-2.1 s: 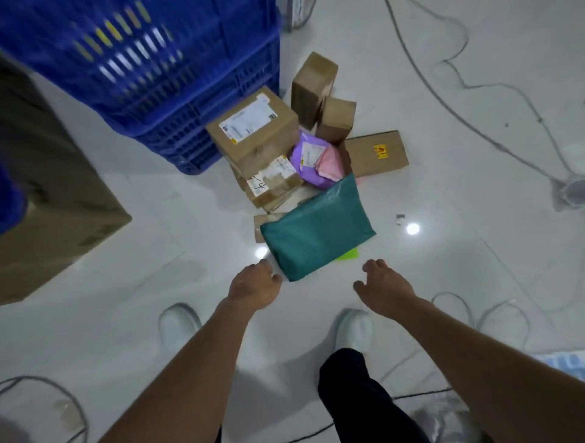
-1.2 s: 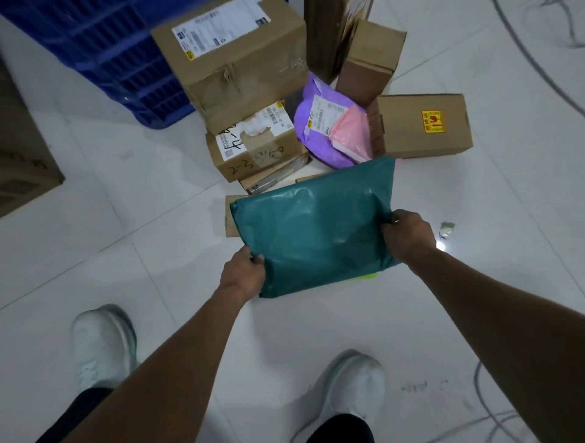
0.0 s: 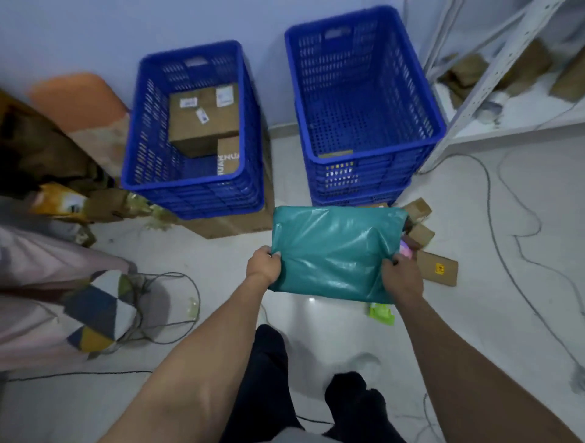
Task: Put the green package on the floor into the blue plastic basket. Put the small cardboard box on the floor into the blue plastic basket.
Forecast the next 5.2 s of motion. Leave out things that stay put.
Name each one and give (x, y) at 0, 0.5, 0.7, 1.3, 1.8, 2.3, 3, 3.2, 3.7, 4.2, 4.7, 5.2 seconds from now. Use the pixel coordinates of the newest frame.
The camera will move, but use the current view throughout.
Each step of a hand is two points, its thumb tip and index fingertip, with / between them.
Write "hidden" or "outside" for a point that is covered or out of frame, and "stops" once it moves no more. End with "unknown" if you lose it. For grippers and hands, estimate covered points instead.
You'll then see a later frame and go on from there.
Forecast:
teal plastic mailer package: (335, 253) (230, 169) (200, 136) (174, 69) (189, 82) (204, 104) stops
left hand: (276, 252)/(276, 258) (174, 181)/(160, 191) (149, 148)/(134, 157) (132, 81)/(132, 89) (155, 87)/(159, 90) (171, 108)/(171, 107) (174, 82)/(176, 83) (183, 98)/(185, 100) (197, 154)/(206, 158) (265, 223)/(269, 222) (353, 262)/(350, 258) (357, 270)/(357, 263)
right hand: (387, 260)/(384, 263) (282, 155)/(286, 168) (249, 117)/(256, 131) (213, 58)/(217, 62) (211, 80)/(221, 79) (221, 103)/(236, 98) (211, 82)/(225, 79) (217, 96)/(233, 98) (254, 177)/(274, 173) (320, 256)/(342, 251) (413, 294)/(429, 281) (392, 296)/(398, 286)

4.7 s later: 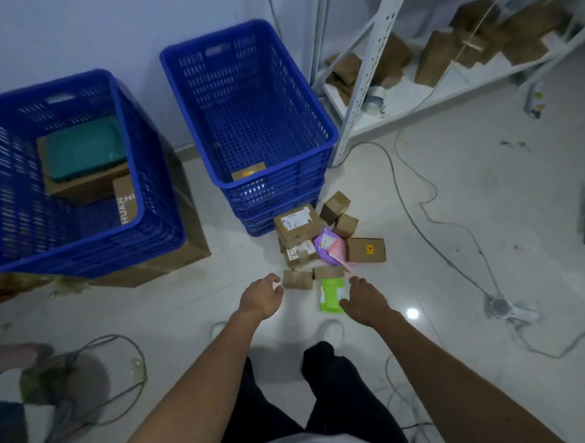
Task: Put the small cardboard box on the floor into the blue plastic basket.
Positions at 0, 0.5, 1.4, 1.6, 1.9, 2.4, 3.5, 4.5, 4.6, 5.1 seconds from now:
small taped cardboard box: (298, 280) (298, 280) (292, 283) (292, 284) (296, 283) (298, 285) (254, 204) (247, 140) (246, 145) (249, 162)
left hand: (281, 284)/(278, 280) (294, 281)/(294, 273) (291, 292)/(284, 272) (289, 294)/(282, 272) (288, 296)/(286, 269) (285, 305)/(279, 277) (243, 225)/(235, 190) (241, 150)/(232, 131) (237, 154)/(231, 136) (237, 167)/(231, 150)
right hand: (341, 299)/(353, 281) (332, 296)/(335, 285) (304, 291)/(304, 277) (306, 294)/(304, 276) (307, 295)/(304, 272) (309, 304)/(305, 264) (264, 222)/(264, 181) (254, 145)/(250, 121) (253, 151)/(248, 128) (257, 162)/(250, 143)

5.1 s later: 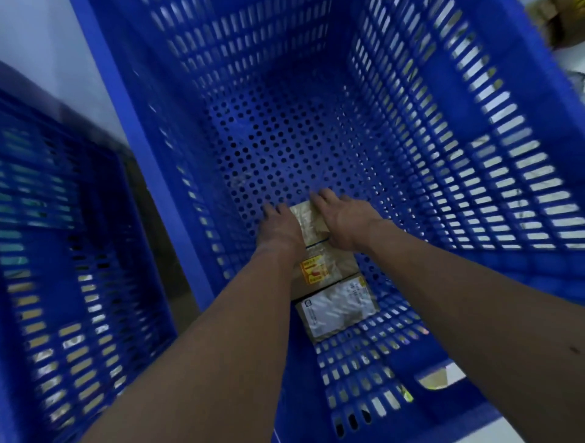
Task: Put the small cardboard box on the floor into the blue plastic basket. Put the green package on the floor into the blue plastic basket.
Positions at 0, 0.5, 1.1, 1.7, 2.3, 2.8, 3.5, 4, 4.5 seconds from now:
lime green mailer package: (426, 406) (426, 406) (426, 406) (426, 406) (426, 406) (426, 406) (420, 402) (441, 432) outside
left hand: (288, 243)/(273, 200) (284, 250)/(275, 211) outside outside outside outside/(434, 430) (409, 386)/(403, 381) (424, 419)/(417, 414) outside
right hand: (332, 232)/(314, 189) (359, 240)/(344, 188) outside outside outside outside (431, 410)/(435, 405) (467, 438)/(463, 430) outside

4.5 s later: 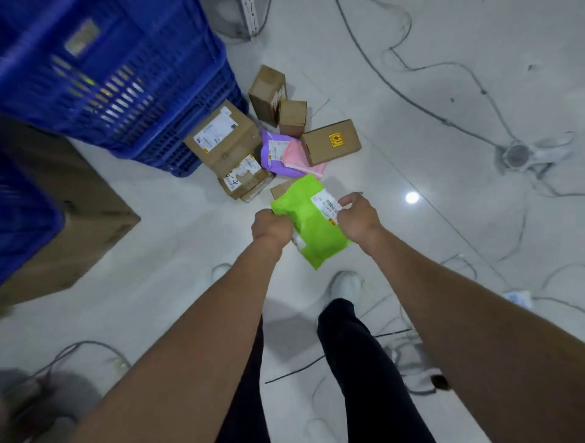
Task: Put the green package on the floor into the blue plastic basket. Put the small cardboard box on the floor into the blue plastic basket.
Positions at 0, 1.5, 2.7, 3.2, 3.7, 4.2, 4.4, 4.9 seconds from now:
lime green mailer package: (311, 220) outside (163, 56) (167, 58) (166, 45) stops
left hand: (284, 221)/(286, 223) outside (143, 67)/(136, 65) (144, 66)/(137, 65) outside outside outside/(10, 8) (169, 185)/(179, 195)
right hand: (344, 213)/(339, 203) outside (139, 10)/(160, 21) (143, 10)/(169, 18) outside outside outside (284, 169)/(292, 141)

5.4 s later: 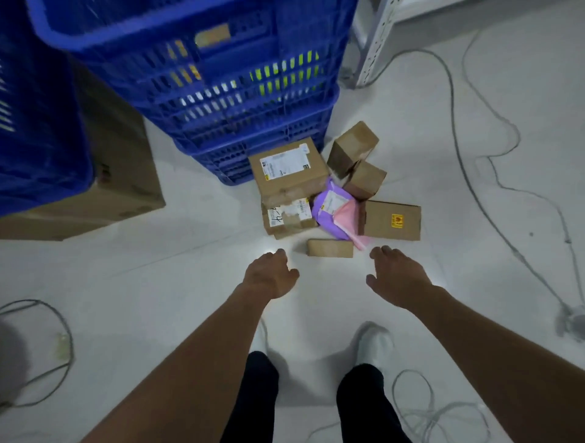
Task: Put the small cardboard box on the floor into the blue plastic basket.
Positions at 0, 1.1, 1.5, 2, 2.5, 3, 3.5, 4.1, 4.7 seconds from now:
small slim cardboard box with white label: (330, 248) (327, 252) (339, 258) (321, 270) hidden hidden outside outside outside
left hand: (294, 266)/(283, 260) (310, 262)/(312, 243) (320, 274)/(316, 251) (268, 329)/(249, 263) unknown
right hand: (371, 272)/(374, 255) (350, 268)/(345, 252) (367, 266)/(358, 241) (395, 286)/(369, 217) unknown

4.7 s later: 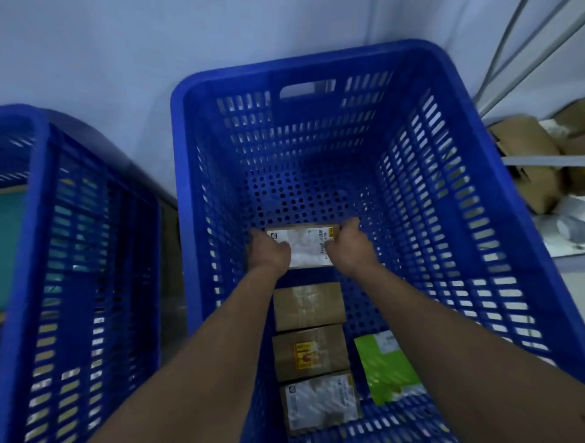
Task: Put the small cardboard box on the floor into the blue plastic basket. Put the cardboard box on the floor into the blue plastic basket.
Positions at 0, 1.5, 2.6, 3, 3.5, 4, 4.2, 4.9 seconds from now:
small slim cardboard box with white label: (304, 246) (302, 268) stops
larger cardboard box with shipping label: (369, 415) (369, 415) (369, 415) (369, 415) (369, 415) (370, 415) (372, 427) (373, 439)
left hand: (281, 243)/(259, 232) outside unknown
right hand: (329, 243)/(344, 231) outside unknown

